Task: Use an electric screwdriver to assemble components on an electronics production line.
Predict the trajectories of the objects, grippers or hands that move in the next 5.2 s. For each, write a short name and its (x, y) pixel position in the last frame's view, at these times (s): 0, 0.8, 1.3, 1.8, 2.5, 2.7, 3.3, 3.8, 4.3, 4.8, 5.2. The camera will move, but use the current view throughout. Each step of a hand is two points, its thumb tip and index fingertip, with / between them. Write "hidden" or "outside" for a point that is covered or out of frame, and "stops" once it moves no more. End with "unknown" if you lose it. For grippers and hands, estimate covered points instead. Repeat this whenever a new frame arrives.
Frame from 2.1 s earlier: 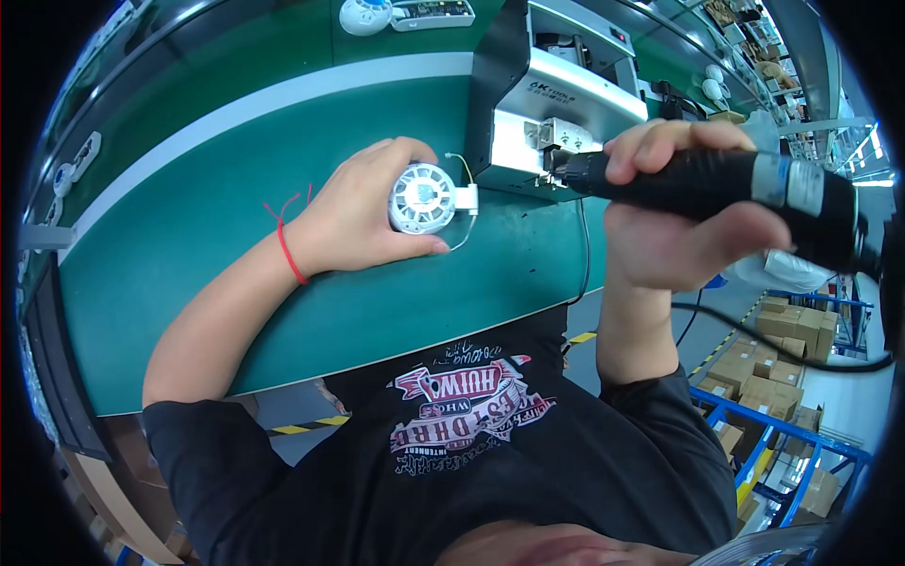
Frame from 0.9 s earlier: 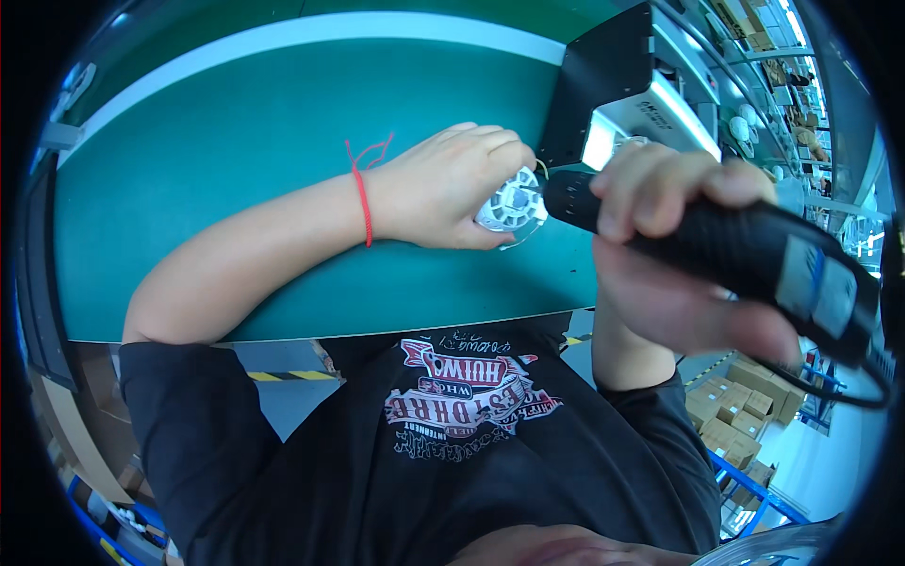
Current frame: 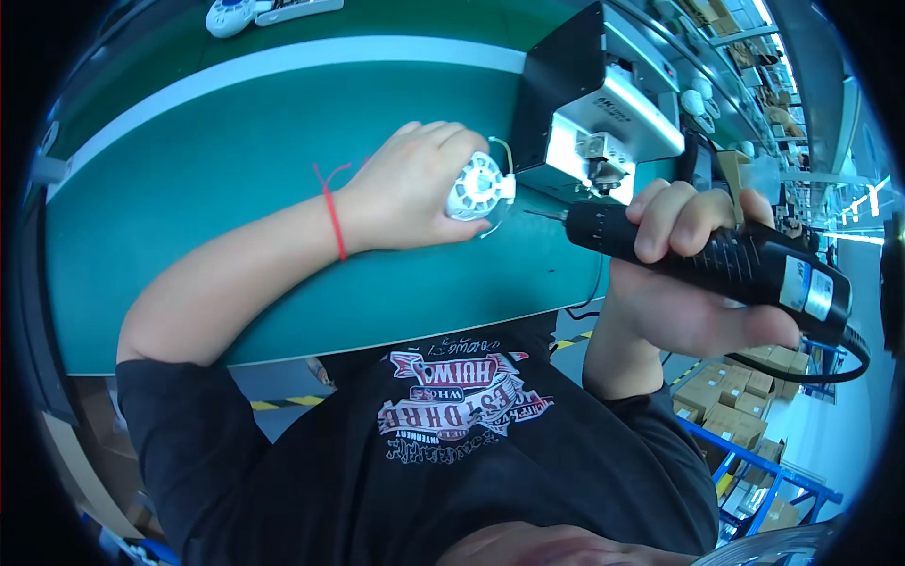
black electric screwdriver: (707, 258) (679, 231) (685, 243) (664, 249) (675, 253) (674, 253) (672, 253) (662, 250) (676, 241) (768, 305) (762, 262)
white round fan head assembly: (475, 187) (474, 180) outside outside outside outside outside outside outside hidden hidden
white round fan head assembly: hidden hidden outside outside outside outside outside outside (368, 31) (440, 162) (446, 205)
left hand: (472, 213)/(478, 154) (472, 215)/(472, 158) outside outside outside outside outside unknown
right hand: (783, 354)/(755, 174) (737, 361)/(677, 154) (727, 246)/(707, 219) (705, 245)/(682, 218) (705, 251)/(681, 224) (704, 251)/(680, 223) (704, 250)/(682, 223) (703, 243)/(680, 218) (719, 244)/(698, 211) (823, 377)/(826, 267) (785, 355)/(792, 196)

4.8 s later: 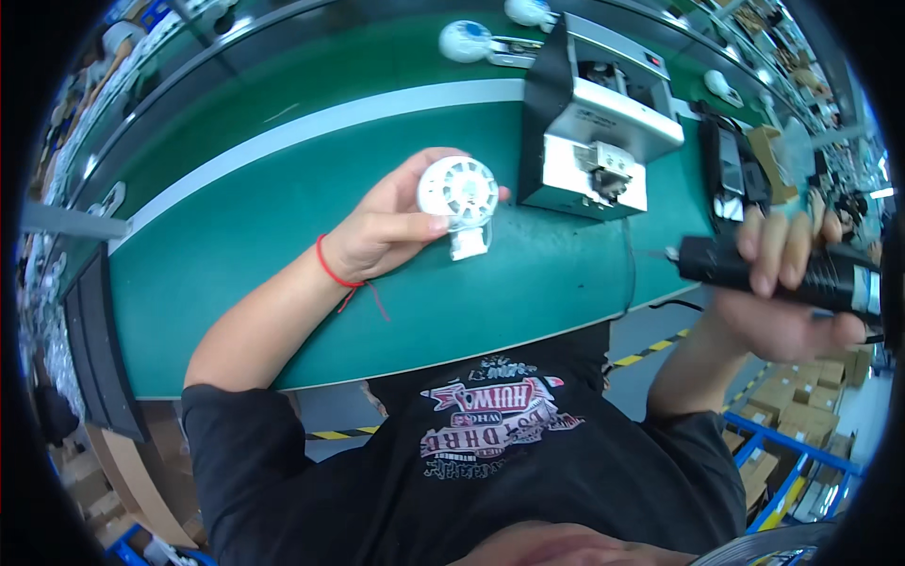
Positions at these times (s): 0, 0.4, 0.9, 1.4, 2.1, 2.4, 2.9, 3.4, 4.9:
black electric screwdriver: (778, 273) (749, 224) (667, 245) (710, 240) (758, 234) (720, 181) (618, 251) (578, 245) (698, 269)
white round fan head assembly: (458, 194) (471, 230) (485, 237) (486, 238) (477, 240) (472, 233) (482, 231) (489, 230) outside
left hand: (439, 240)/(465, 160) (472, 275)/(481, 187) (478, 274)/(492, 205) (480, 271)/(491, 203) (490, 281)/(484, 211) (486, 268)/(475, 202) (493, 265)/(480, 204) (497, 263)/(481, 206) outside
right hand: (856, 345)/(831, 212) (800, 325)/(762, 142) (792, 345)/(700, 134) unknown

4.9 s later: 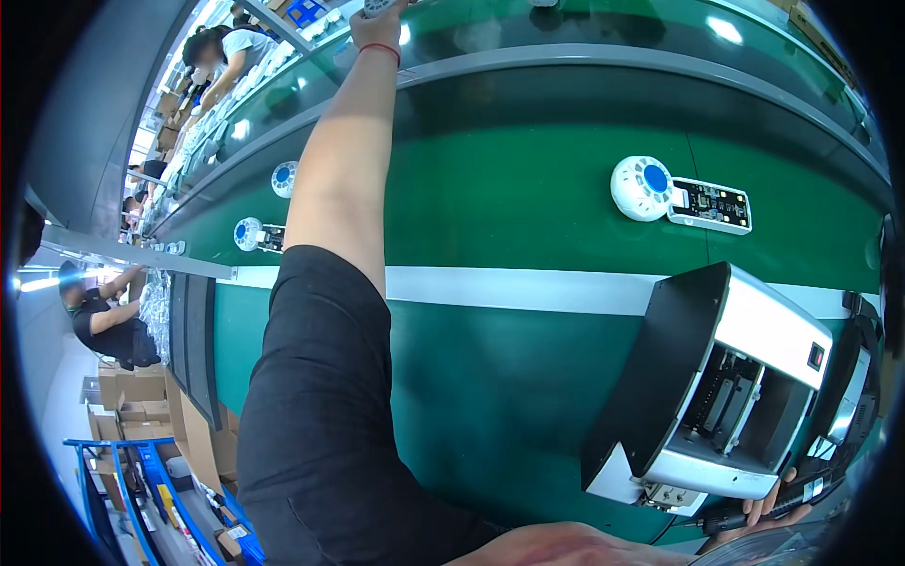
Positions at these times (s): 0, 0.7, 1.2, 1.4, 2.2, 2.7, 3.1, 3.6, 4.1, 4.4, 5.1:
black electric screwdriver: (764, 505) (767, 500) (768, 460) (771, 445) (774, 469) (772, 463) (781, 440) (773, 442) (761, 477) (766, 468) (768, 462)
white round fan head assembly: (376, 6) (382, 42) (382, 42) (382, 42) (382, 42) (382, 42) (382, 42) (382, 42) (382, 42) (382, 42) hidden
left hand: outside/(379, 7) (565, 155)/(558, 134) (320, 185)/(309, 183) (242, 217)/(243, 216) (383, 223)/(375, 237) (427, 266)/(410, 270) (426, 260)/(407, 262) (413, 355)/(396, 347) (617, 422)/(614, 403) (577, 394)/(594, 362) (446, 383)/(438, 359)
right hand: (798, 508)/(793, 469) (806, 500)/(796, 467) (820, 452)/(799, 445) (831, 445)/(807, 441) (811, 461)/(800, 445) (804, 460)/(794, 444) (811, 438)/(806, 423) (805, 444)/(798, 426) (796, 470)/(786, 457) (799, 461)/(790, 447) (798, 459)/(792, 445)

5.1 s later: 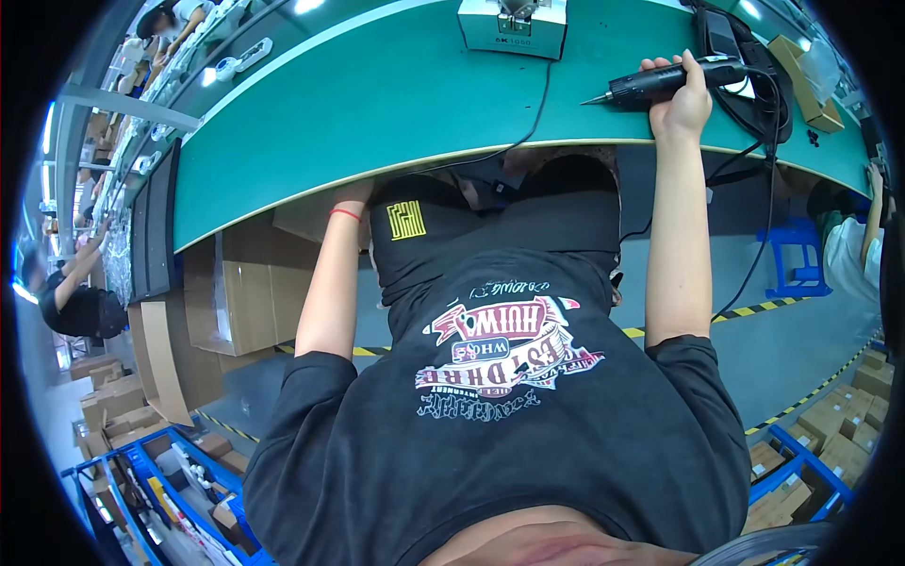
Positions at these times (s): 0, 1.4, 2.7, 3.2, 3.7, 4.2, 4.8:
black electric screwdriver: (667, 82) (665, 81) (673, 100) (681, 105) (691, 0) outside (681, 1)
left hand: (372, 158)/(364, 145) (379, 174)/(361, 163) (403, 215)/(435, 205) (420, 6)/(420, 14) (427, 10)/(421, 21) (427, 8)/(423, 17) (416, 21)/(408, 27)
right hand: (686, 57)/(676, 59) (680, 58)/(668, 60) (696, 77)/(681, 72) (703, 88)/(684, 77) outside outside outside

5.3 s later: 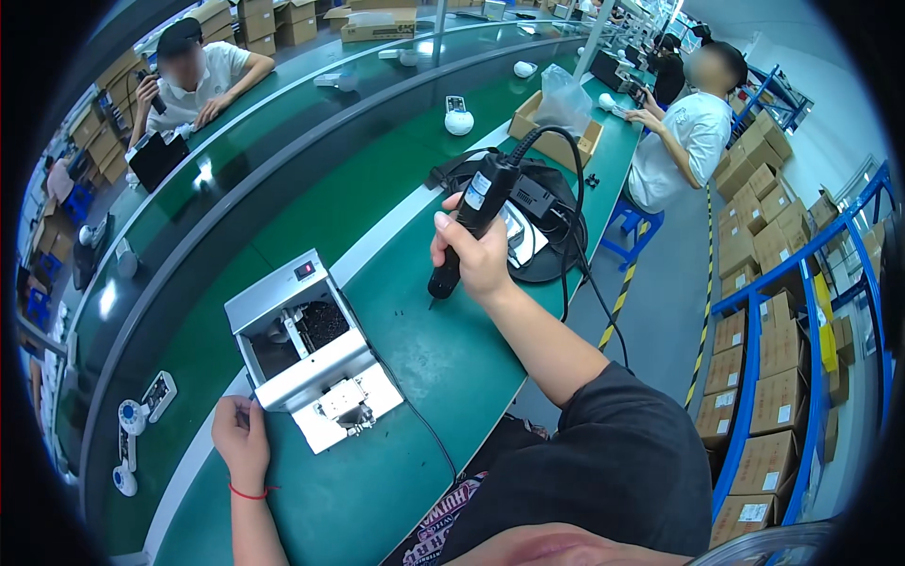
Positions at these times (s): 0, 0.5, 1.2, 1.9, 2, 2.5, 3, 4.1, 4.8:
black electric screwdriver: (472, 224) (471, 222) (474, 222) (482, 225) (477, 223) (487, 225) (486, 223) (486, 228) (493, 223)
left hand: (253, 412)/(250, 411) (257, 409)/(253, 410) (258, 410)/(253, 410) (266, 407)/(259, 408) (266, 405)/(258, 407) (267, 401)/(260, 402) (267, 401)/(261, 402) (129, 337)/(117, 340) (105, 259)/(83, 283)
right hand: (442, 220)/(444, 205) (443, 221)/(445, 204) (447, 217)/(449, 203) (468, 204)/(465, 193) (469, 203)/(466, 191) (473, 201)/(466, 190) (471, 199)/(465, 188) (476, 209)/(465, 185) (484, 206)/(473, 181)

